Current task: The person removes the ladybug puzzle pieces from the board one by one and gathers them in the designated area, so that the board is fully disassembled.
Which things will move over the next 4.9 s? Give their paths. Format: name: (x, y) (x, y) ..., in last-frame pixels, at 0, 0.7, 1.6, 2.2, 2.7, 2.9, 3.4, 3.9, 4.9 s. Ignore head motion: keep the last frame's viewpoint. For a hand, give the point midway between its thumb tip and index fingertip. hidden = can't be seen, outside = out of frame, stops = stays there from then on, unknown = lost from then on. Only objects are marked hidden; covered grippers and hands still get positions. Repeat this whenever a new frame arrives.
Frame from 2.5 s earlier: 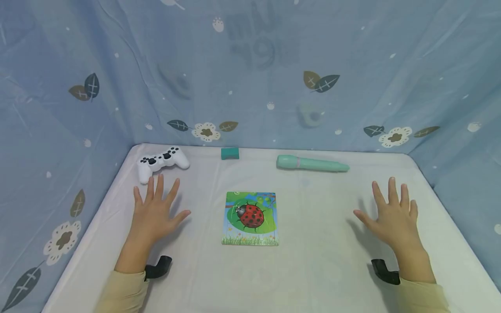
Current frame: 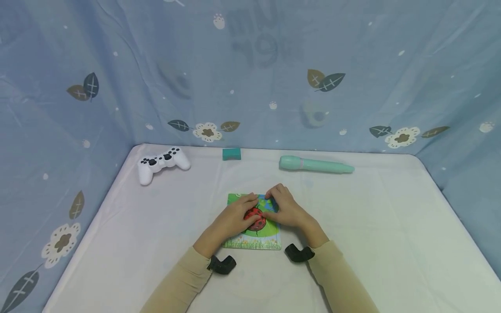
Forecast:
blue and green corner puzzle piece: (268, 205) (267, 206) (267, 204) (318, 197) (357, 204) (363, 207) stops
right hand: (265, 208) (269, 206) (274, 201) (323, 197) (361, 204) (365, 206) (367, 206) (347, 197) (259, 204)

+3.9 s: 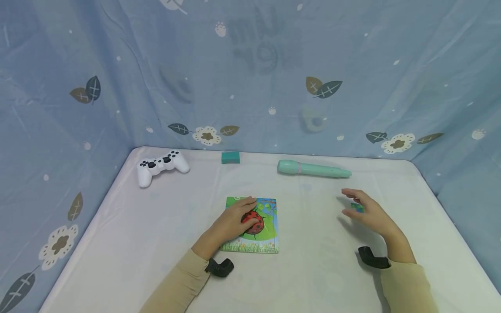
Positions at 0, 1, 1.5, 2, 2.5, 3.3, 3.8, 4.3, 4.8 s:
blue, green and red edge puzzle piece: hidden (251, 209) (251, 208) (252, 207) (252, 207) (276, 193) (316, 201) (330, 205) (331, 206)
left hand: (259, 213) (245, 214) stops
right hand: (344, 200) (258, 207) (256, 209) (255, 209) (255, 209) (282, 195) (322, 203) (338, 207) (339, 208)

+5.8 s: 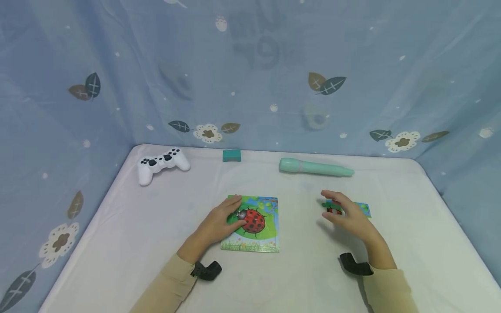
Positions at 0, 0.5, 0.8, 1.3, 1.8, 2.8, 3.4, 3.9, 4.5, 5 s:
green corner puzzle piece with ladybug eye: (238, 207) (238, 207) (238, 207) (238, 207) (238, 206) (237, 207) (238, 205) (241, 203) (279, 200) (305, 202)
right hand: (325, 204) (268, 212) (249, 208) (242, 212) (242, 210) (242, 208) (242, 207) (245, 203) (285, 200) (311, 202)

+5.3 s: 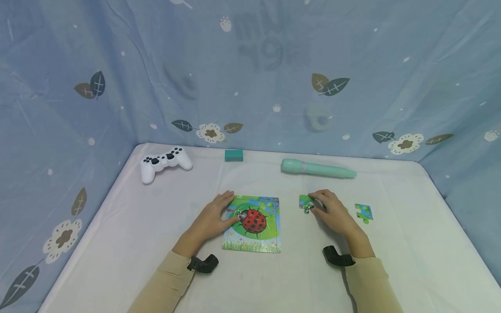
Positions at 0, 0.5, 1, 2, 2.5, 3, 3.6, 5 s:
red and light green edge puzzle piece: (268, 224) (268, 224) (268, 224) (268, 224) (268, 223) (267, 222) (281, 213) (367, 235)
right hand: (312, 203) (312, 203) (296, 207) (273, 225) (274, 224) (274, 224) (289, 215) (376, 237)

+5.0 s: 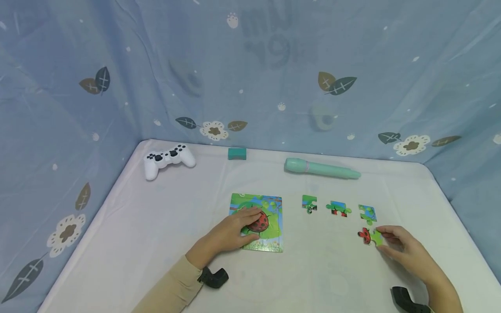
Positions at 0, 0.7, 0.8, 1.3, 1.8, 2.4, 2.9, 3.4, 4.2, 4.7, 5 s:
red black-spotted puzzle piece: (257, 223) (257, 223) (257, 223) (257, 223) (257, 223) (257, 223) (255, 220) (255, 222) (261, 215) (289, 208) (315, 212)
right hand: (380, 239) (381, 237) (382, 236) (367, 227) (304, 222) (257, 219) (255, 222) (256, 221) (265, 212) (292, 207) (318, 212)

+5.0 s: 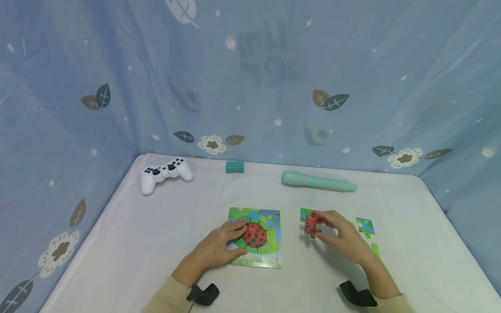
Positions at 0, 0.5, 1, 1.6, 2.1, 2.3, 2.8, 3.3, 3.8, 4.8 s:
red black-spotted puzzle piece: (313, 224) (341, 238) (341, 242) stops
right hand: (316, 224) (344, 238) (344, 242) (344, 243) (335, 240) (319, 238) (267, 241) (243, 235) stops

